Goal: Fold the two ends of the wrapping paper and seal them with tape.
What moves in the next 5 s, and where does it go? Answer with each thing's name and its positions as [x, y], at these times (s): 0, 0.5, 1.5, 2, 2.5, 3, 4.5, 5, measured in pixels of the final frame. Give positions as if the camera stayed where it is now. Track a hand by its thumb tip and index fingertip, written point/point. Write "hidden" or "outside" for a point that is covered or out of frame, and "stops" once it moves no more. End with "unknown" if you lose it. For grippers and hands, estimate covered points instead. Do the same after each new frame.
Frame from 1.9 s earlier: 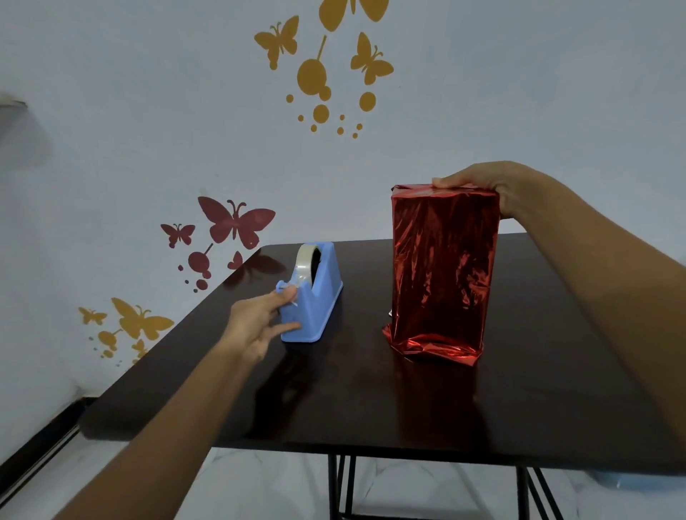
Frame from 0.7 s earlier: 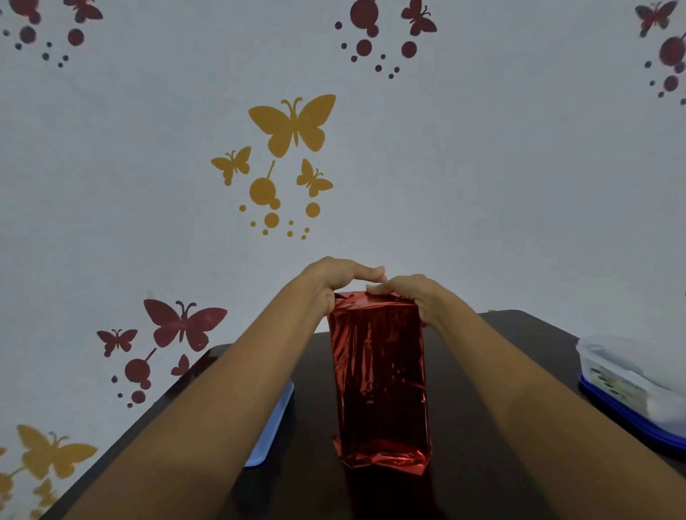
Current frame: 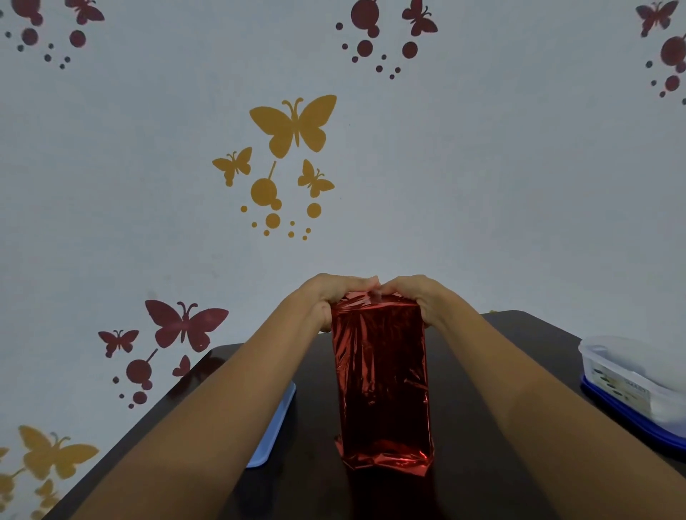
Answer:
box wrapped in red foil paper: [383, 382] [383, 383] [381, 380] [381, 379] [380, 378] [388, 314] [386, 360] [382, 355]
left hand: [381, 286]/[380, 294] [380, 296]/[376, 291] [368, 293]/[363, 295] [346, 284]/[356, 289] [396, 330]/[384, 289] [337, 334]/[336, 356] [453, 248]/[409, 232] [306, 282]/[308, 283]
right hand: [372, 296]/[381, 301] [374, 289]/[376, 299] [377, 285]/[379, 295] [367, 288]/[372, 293] [431, 237]/[398, 266] [422, 320]/[465, 347] [392, 375]/[398, 326] [395, 376]/[398, 326]

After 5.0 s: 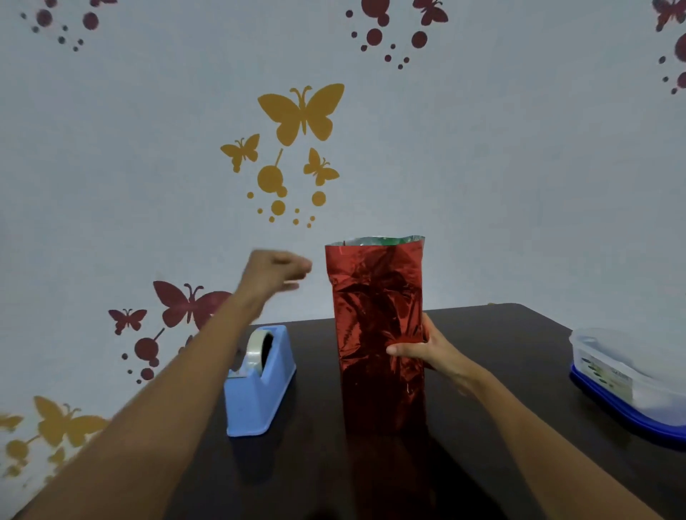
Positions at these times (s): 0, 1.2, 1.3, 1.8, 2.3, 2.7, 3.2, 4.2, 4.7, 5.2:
box wrapped in red foil paper: [378, 337] [379, 349] [377, 354] [379, 357] [379, 361] [380, 354] [379, 354] [382, 354] [380, 354] [381, 360]
left hand: [308, 265]/[310, 266] [368, 294]/[378, 277] [365, 293]/[375, 282] [377, 300]/[378, 273] [371, 298]/[365, 265] [366, 293]/[367, 260] [270, 295]/[259, 311] [260, 358]/[258, 361] [256, 373]/[252, 375] [291, 305]/[292, 300]
right hand: [389, 355]/[395, 311] [367, 214]/[364, 196] [352, 261]/[352, 263] [351, 234]/[345, 212] [370, 292]/[359, 277] [367, 291]/[360, 262] [368, 292]/[368, 271] [371, 288]/[367, 269] [368, 292]/[364, 273] [368, 298]/[366, 274]

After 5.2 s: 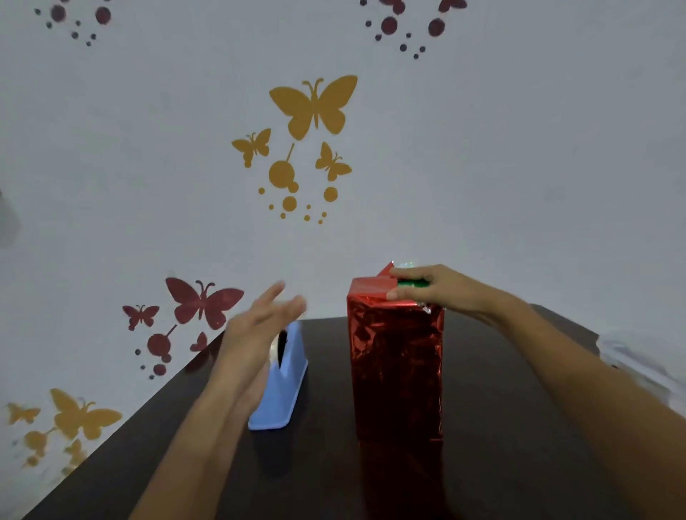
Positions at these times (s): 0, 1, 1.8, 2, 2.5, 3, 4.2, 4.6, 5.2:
box wrapped in red foil paper: [398, 359] [397, 356] [398, 349] [394, 348] [393, 348] [398, 343] stops
left hand: [306, 301]/[307, 296] [400, 281]/[403, 281] [377, 334]/[373, 277] [374, 337]/[371, 279] [372, 340]/[366, 280] [376, 340]/[372, 281] [379, 339]/[373, 282] stops
right hand: [385, 294]/[382, 269] [385, 291]/[383, 280] [397, 255]/[383, 270] [411, 255]/[414, 269] [431, 261]/[422, 259] [419, 195]/[420, 197] [448, 259]/[444, 256] [405, 260]/[399, 256] [394, 286]/[386, 269]

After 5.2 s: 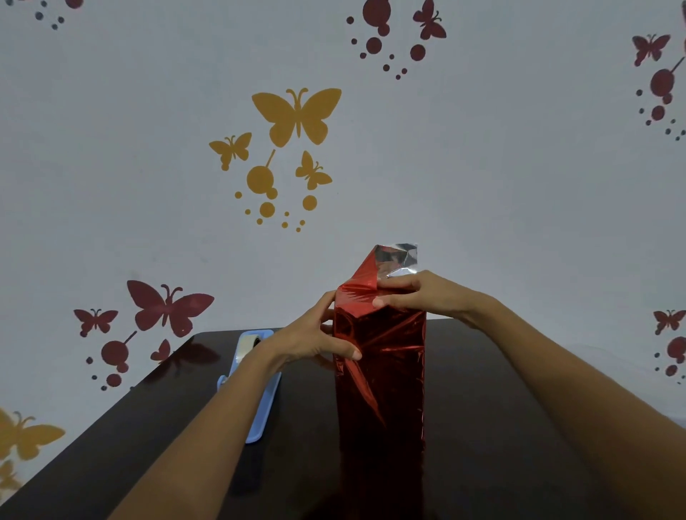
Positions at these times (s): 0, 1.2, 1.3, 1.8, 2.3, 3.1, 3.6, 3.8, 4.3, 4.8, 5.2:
left hand: [362, 355]/[356, 292] [385, 288]/[354, 282] [384, 286]/[349, 279] [394, 297]/[353, 283] [383, 297]/[343, 278] [390, 296]/[345, 275] [312, 295]/[309, 303] [255, 350]/[251, 343] [367, 277]/[384, 288] [370, 282]/[380, 296] [364, 283]/[366, 266]

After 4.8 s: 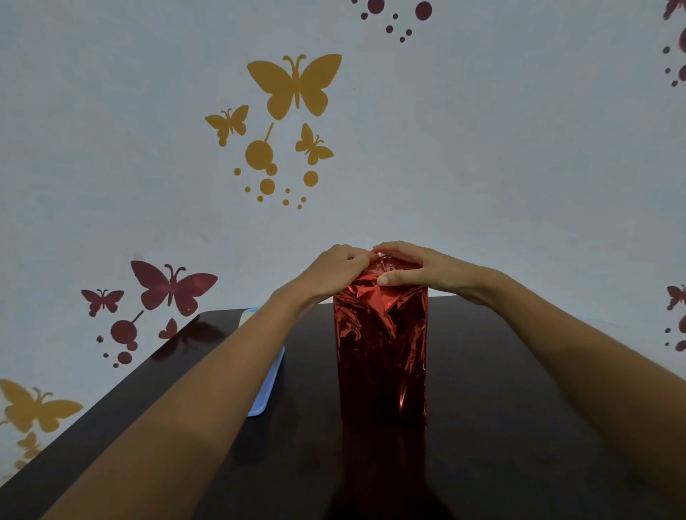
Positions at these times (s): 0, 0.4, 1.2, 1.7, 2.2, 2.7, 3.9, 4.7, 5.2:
left hand: [370, 257]/[381, 271] [364, 258]/[367, 240] [367, 259]/[380, 264] [366, 259]/[376, 271] [366, 264]/[369, 278] [372, 261]/[362, 239] [234, 373]/[232, 389] [244, 347]/[229, 350] [271, 334]/[261, 338]
right hand: [375, 278]/[368, 250] [373, 280]/[367, 259] [388, 243]/[372, 245] [387, 243]/[396, 231] [379, 264]/[372, 259] [374, 271]/[364, 263] [374, 282]/[371, 263] [369, 280]/[367, 259] [368, 280]/[368, 263]

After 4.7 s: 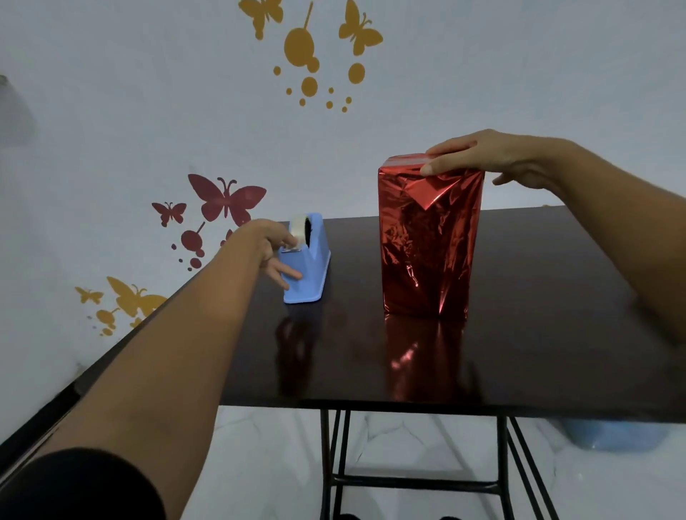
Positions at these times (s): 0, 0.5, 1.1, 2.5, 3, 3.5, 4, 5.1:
blue tape dispenser: [307, 259] [310, 256] [302, 241] stops
left hand: [295, 246]/[282, 251] [319, 234]/[310, 240] [320, 261]/[307, 253] [442, 131]/[448, 147] [432, 126]/[431, 144] [431, 135]/[440, 144] [433, 145]/[424, 151] [397, 173]/[394, 173]
right hand: [419, 171]/[418, 154] [418, 172]/[419, 157] [415, 171]/[419, 157] [419, 169]/[418, 149] [418, 169]/[423, 148] [420, 171]/[421, 152] [417, 170]/[416, 153] [428, 135]/[431, 119]

